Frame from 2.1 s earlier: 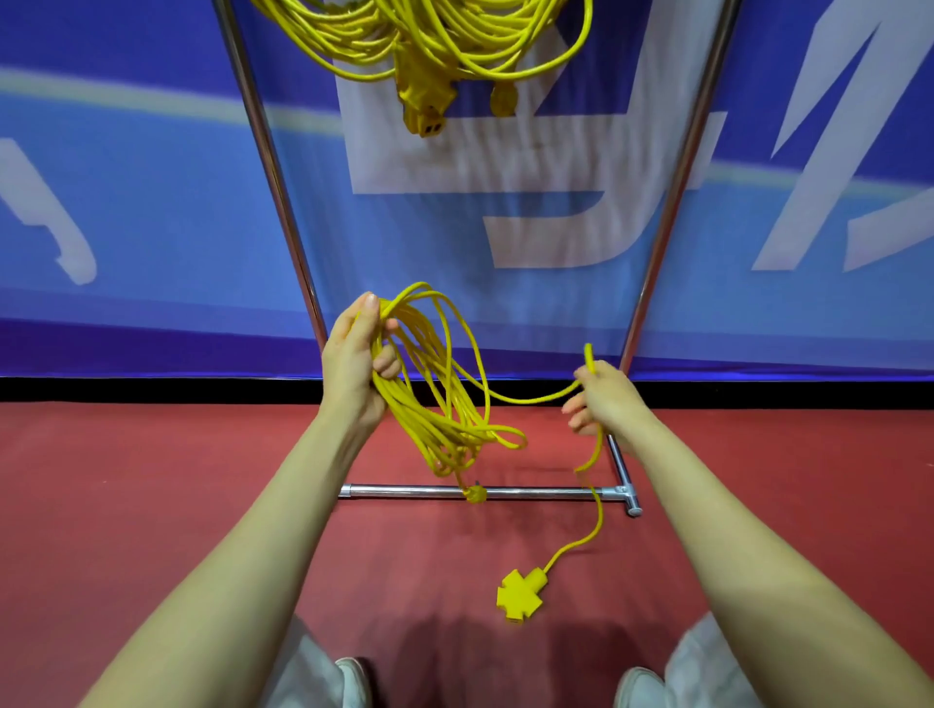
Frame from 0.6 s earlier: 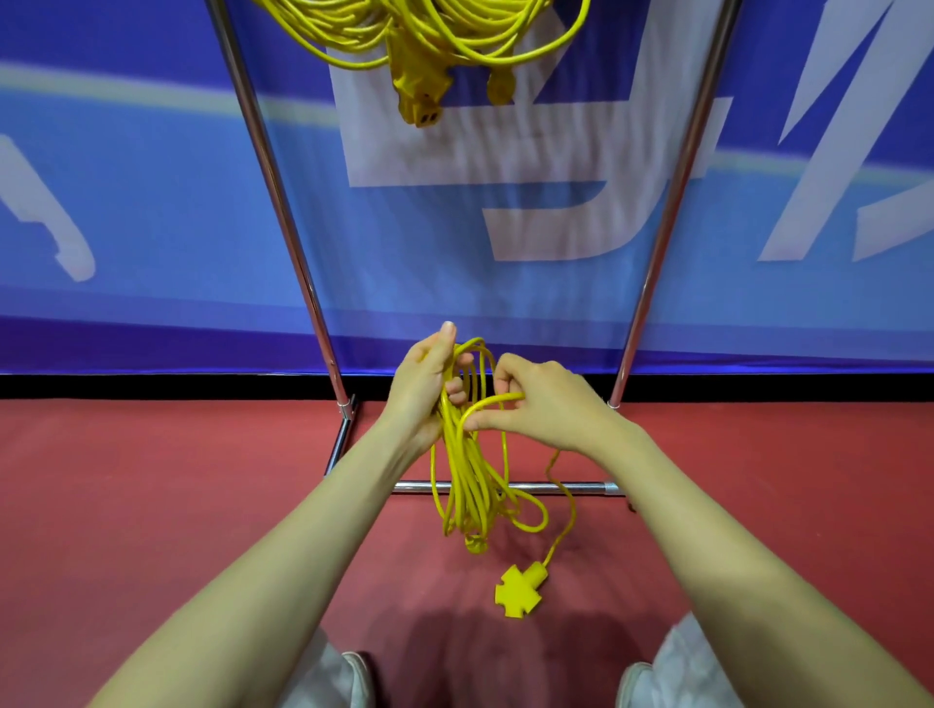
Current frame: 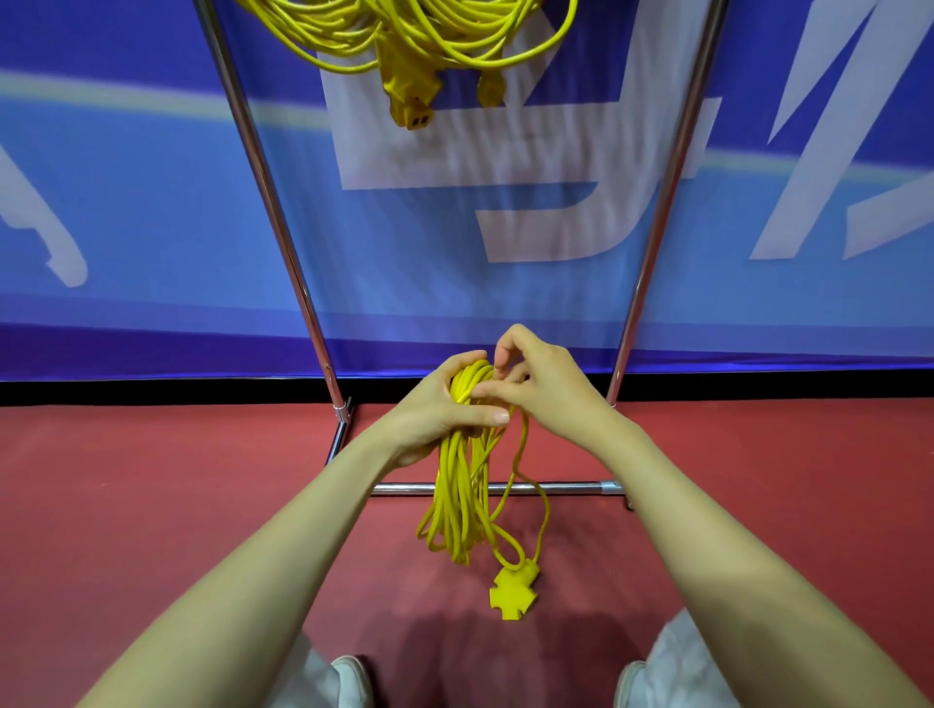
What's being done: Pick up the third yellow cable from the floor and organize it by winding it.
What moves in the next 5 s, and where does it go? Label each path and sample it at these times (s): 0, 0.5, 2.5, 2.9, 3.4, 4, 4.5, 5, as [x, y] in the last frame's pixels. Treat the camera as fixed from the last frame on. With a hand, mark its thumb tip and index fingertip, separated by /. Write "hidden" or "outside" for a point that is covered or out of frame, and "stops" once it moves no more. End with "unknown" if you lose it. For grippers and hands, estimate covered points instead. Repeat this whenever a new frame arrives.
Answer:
yellow extension cable: [464, 467] [444, 440] [468, 423] [509, 433] [529, 461] [508, 473] [500, 465] [507, 477]
left hand: [508, 422]/[492, 359] [454, 343]/[449, 323] [410, 314]/[450, 324] [420, 382]/[447, 394] [504, 405]/[492, 342] [501, 417]/[514, 390] [476, 424]/[474, 409] [506, 442]/[501, 414]
right hand: [472, 390]/[502, 368] [487, 448]/[483, 444] [521, 404]/[519, 373] [544, 376]/[534, 343] [533, 407]/[511, 377] [523, 416]/[518, 376] [535, 409]/[521, 383] [508, 425]/[503, 385]

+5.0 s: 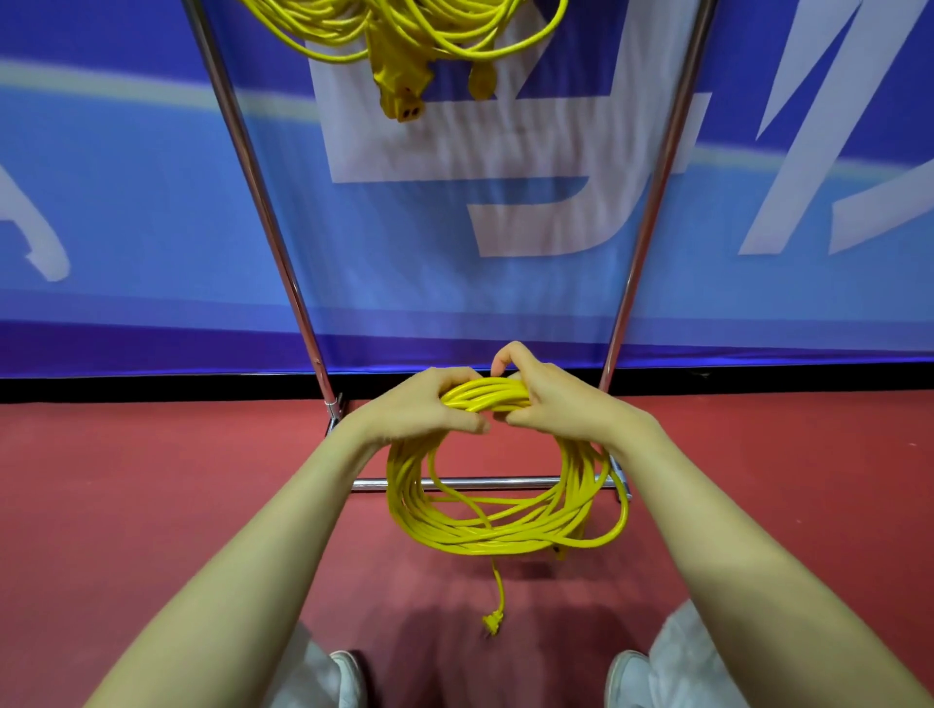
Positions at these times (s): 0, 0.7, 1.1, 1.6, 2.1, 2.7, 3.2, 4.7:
yellow extension cable: [499, 470] [471, 440] [455, 444] [447, 479] [453, 425] [458, 423] [452, 453] [422, 434]
left hand: [498, 435]/[493, 407] [477, 375]/[469, 369] [464, 370]/[450, 363] [464, 404]/[465, 406] [441, 349]/[430, 348] [446, 346]/[419, 340] [459, 377]/[459, 381] [440, 375]/[420, 354]
right hand: [500, 418]/[495, 378] [475, 488]/[471, 470] [486, 421]/[477, 425] [471, 443]/[465, 429] [489, 470]/[485, 473] [507, 478]/[506, 479] [510, 386]/[510, 379] [511, 388]/[518, 380]

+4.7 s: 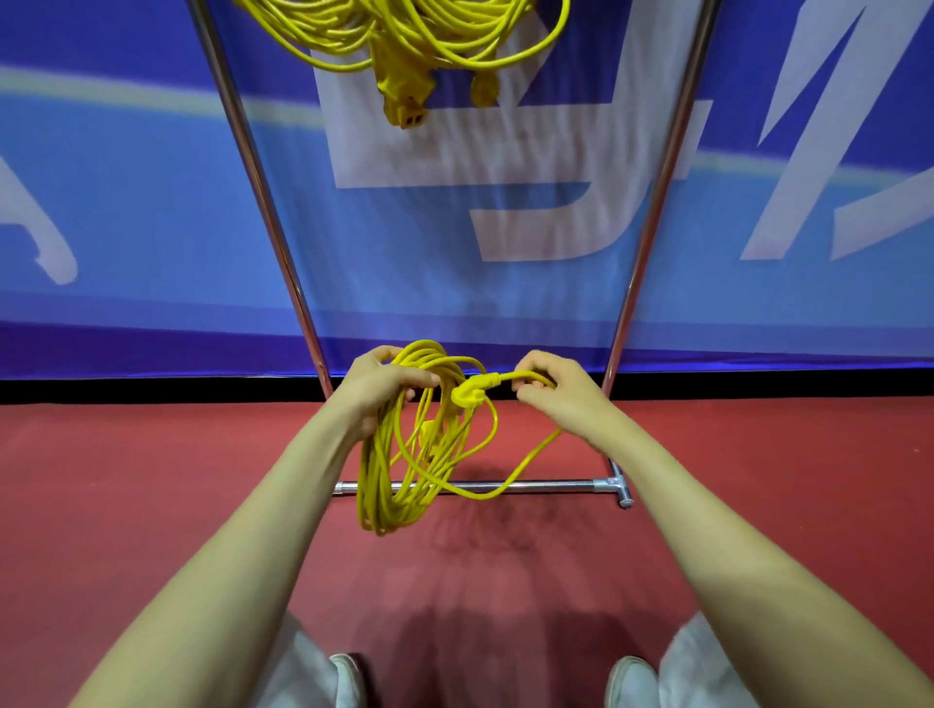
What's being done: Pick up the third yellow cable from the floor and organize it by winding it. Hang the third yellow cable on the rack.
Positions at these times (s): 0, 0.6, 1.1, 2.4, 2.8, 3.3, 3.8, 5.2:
yellow extension cable: [423, 438] [460, 427] [467, 415] [500, 445] [508, 436] [537, 378] [599, 198] outside
left hand: [441, 380]/[422, 358] [446, 400]/[460, 355] [430, 411]/[452, 351] [501, 407]/[496, 388] [492, 394]/[495, 370] [467, 340]/[470, 310] [541, 104]/[551, 59] outside
right hand: [511, 393]/[518, 385] [490, 391]/[541, 346] [518, 371]/[525, 309] [539, 396]/[532, 331] [552, 386]/[537, 329] [589, 312]/[553, 221] [680, 98]/outside outside

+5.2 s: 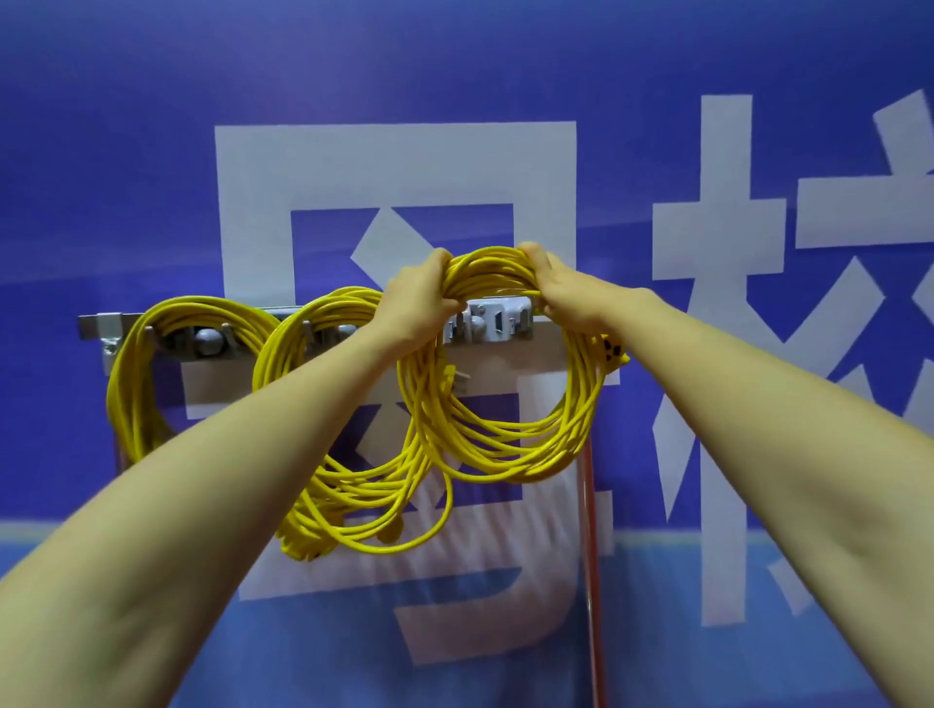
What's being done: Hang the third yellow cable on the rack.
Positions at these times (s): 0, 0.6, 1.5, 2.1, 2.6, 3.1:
yellow extension cable: [501, 365] [496, 381] [504, 398] stops
left hand: [464, 299]/[451, 276] [451, 310]/[448, 277] [453, 333]/[443, 274] [438, 360]/[437, 300] [444, 347]/[441, 290] [448, 373]/[446, 315]
right hand: [542, 295]/[515, 261] [541, 316]/[512, 284] [531, 333]/[519, 277] [539, 339]/[536, 269] [554, 344]/[540, 274] [558, 366]/[551, 301]

